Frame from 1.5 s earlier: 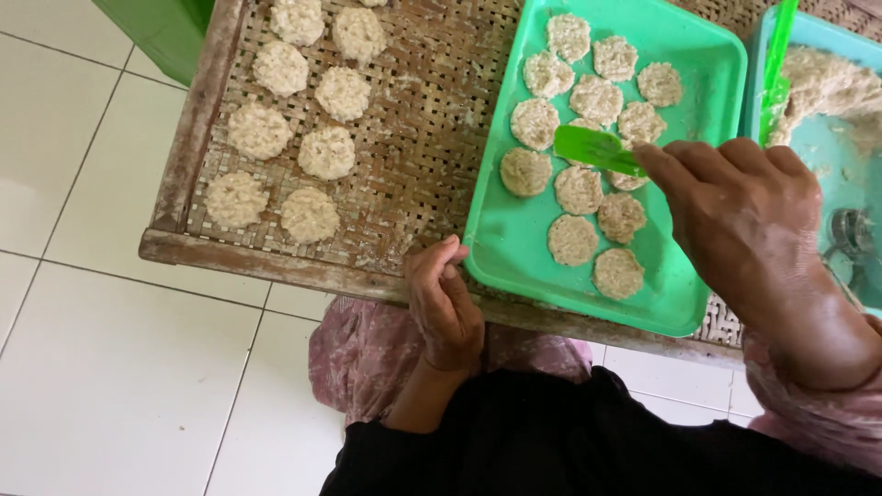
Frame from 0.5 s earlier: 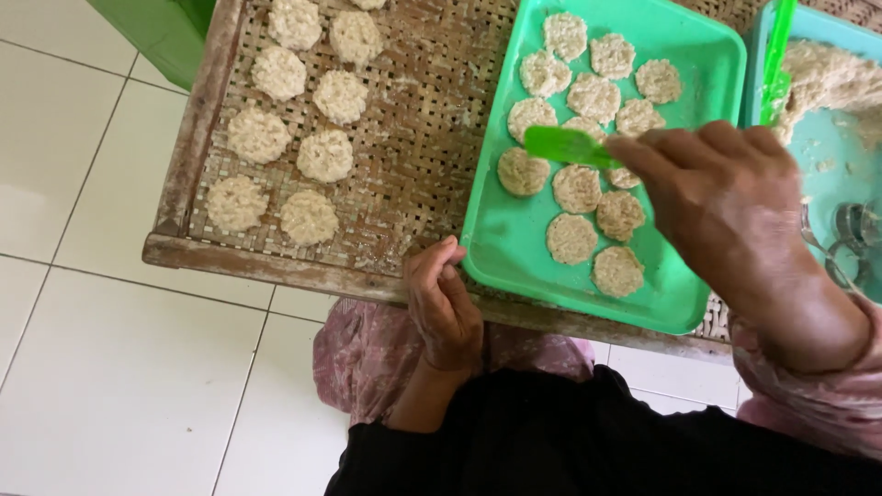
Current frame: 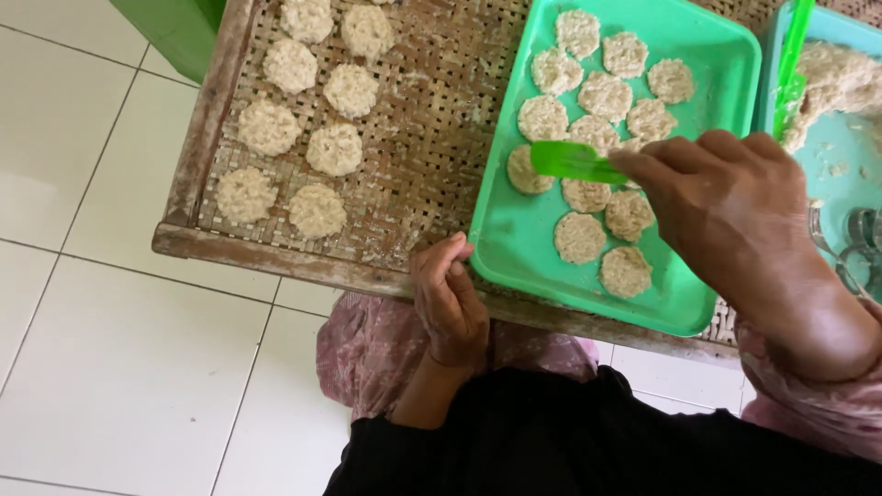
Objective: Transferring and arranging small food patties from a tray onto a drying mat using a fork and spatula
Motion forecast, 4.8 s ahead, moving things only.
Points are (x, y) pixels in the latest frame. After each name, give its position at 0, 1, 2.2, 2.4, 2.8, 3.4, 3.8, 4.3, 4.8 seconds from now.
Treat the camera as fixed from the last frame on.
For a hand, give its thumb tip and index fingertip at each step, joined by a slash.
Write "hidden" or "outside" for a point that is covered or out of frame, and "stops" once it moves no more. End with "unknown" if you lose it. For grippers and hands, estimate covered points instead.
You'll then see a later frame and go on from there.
green plastic spatula: (586, 164) (579, 170) (601, 173) (591, 164) (609, 141) (585, 147) (579, 142) (552, 140) (581, 164)
right hand: (650, 162)/(616, 149) (637, 174)/(616, 154) (672, 176)/(645, 155) (660, 171)/(633, 148) (679, 146)/(648, 129) (666, 135)/(622, 128) (660, 133)/(614, 128) (606, 133)/(581, 135) (673, 151)/(624, 147)

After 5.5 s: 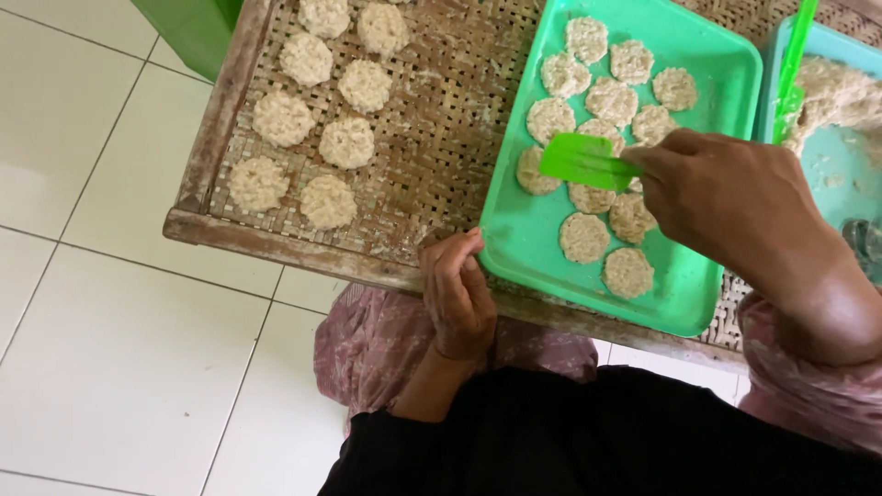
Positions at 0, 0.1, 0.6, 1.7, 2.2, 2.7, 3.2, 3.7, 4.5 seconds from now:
green plastic spatula: (595, 164) (596, 157) (567, 180) (588, 169) (585, 158) (523, 0) outside outside outside
round beige patty: (533, 171) (533, 171) (533, 171) (532, 154) (523, 152) outside outside outside outside
right hand: (647, 181)/(628, 149) (653, 174)/(633, 144) (622, 193)/(602, 162) (651, 173)/(624, 162) (626, 156)/(598, 140) (562, 6)/outside outside outside outside

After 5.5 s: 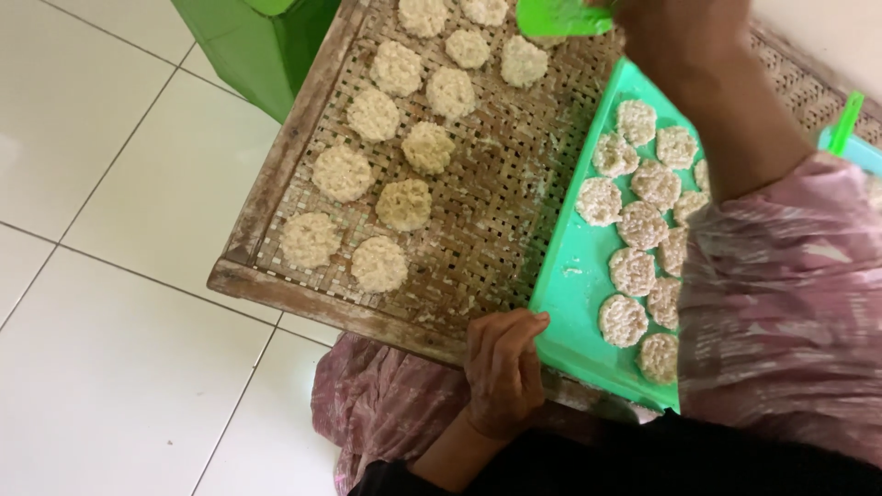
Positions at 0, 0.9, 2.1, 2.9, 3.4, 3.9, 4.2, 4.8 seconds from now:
green plastic spatula: hidden (569, 42) (570, 60) (586, 43) (595, 52) (673, 77) (732, 226) (702, 233)

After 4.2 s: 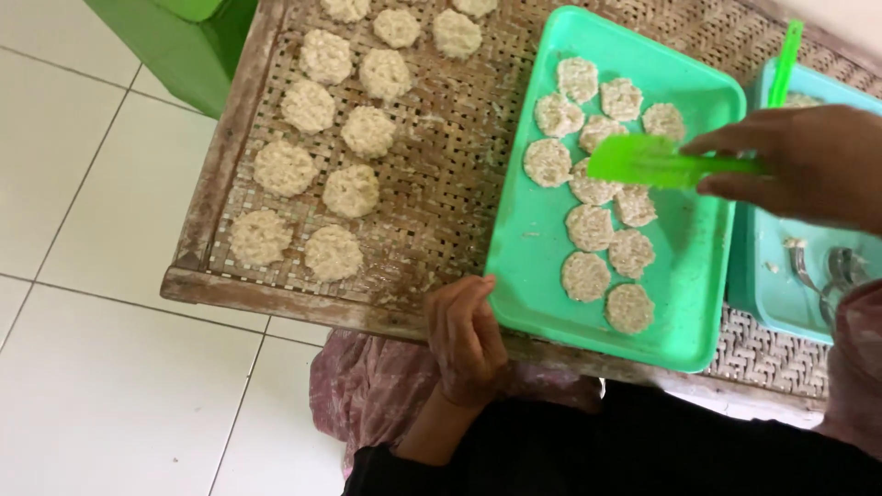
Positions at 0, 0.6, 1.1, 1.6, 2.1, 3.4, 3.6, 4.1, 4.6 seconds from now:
green plastic spatula: (661, 165) (630, 177) (615, 151) (601, 141) (562, 145) (594, 166) (592, 180) (597, 167) (598, 149)
right hand: (716, 179)/(693, 147) (663, 182)/(658, 160) (673, 152)/(640, 137) (644, 139)/(613, 122) (625, 139)/(588, 137) (649, 162)/(621, 147) (661, 173)/(618, 157) (681, 156)/(634, 141) (656, 145)/(627, 131)

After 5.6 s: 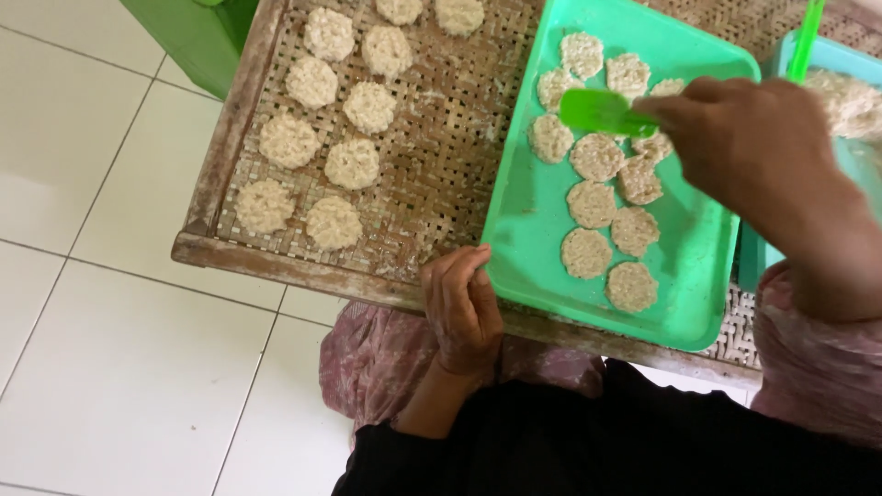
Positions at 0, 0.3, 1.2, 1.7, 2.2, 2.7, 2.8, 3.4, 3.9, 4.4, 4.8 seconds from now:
green plastic spatula: (613, 116) (588, 152) (625, 126) (595, 153) (623, 110) (598, 133) (591, 134) (601, 118) (486, 58) (446, 46) (446, 35)
round beige patty: (550, 138) (550, 138) (550, 138) (550, 138) (550, 138) (529, 122) (526, 115) (536, 116) (417, 75) (412, 72) (420, 68)
right hand: (675, 111)/(645, 92) (661, 142)/(620, 129) (666, 131)/(666, 117) (640, 155)/(644, 158) (682, 98)/(670, 86) (658, 119)/(648, 119) (647, 125)/(637, 124) (643, 113)/(620, 98) (520, 38)/(499, 29) (474, 19)/(481, 23) (490, 22)/(501, 17)

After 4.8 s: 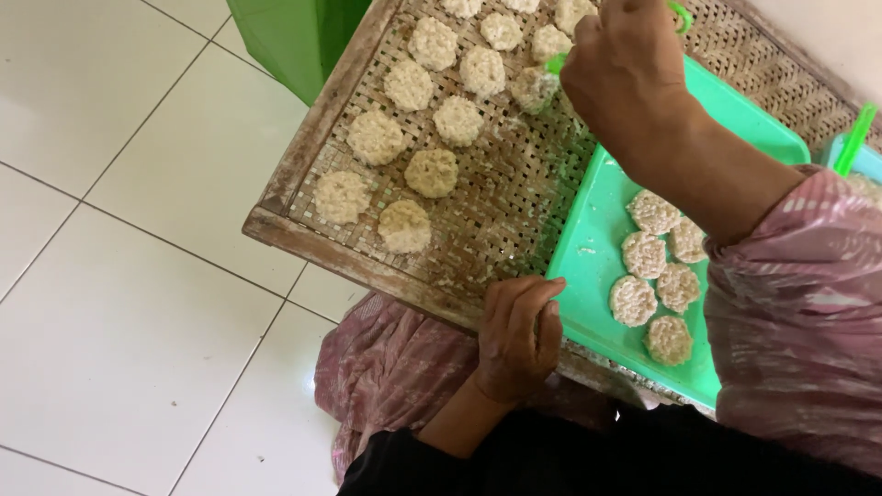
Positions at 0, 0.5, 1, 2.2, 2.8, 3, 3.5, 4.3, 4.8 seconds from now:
green plastic spatula: (558, 63) (596, 68) (611, 64) (594, 71) (581, 64) (579, 93) (596, 87) (607, 64) (727, 112)
right hand: (607, 63)/(618, 61) (649, 51)/(646, 63) (654, 63)/(647, 60) (634, 71)/(619, 59) (623, 65)/(617, 63) (624, 86)/(608, 72) (634, 86)/(622, 67) (632, 69)/(635, 51) (767, 140)/(763, 105)

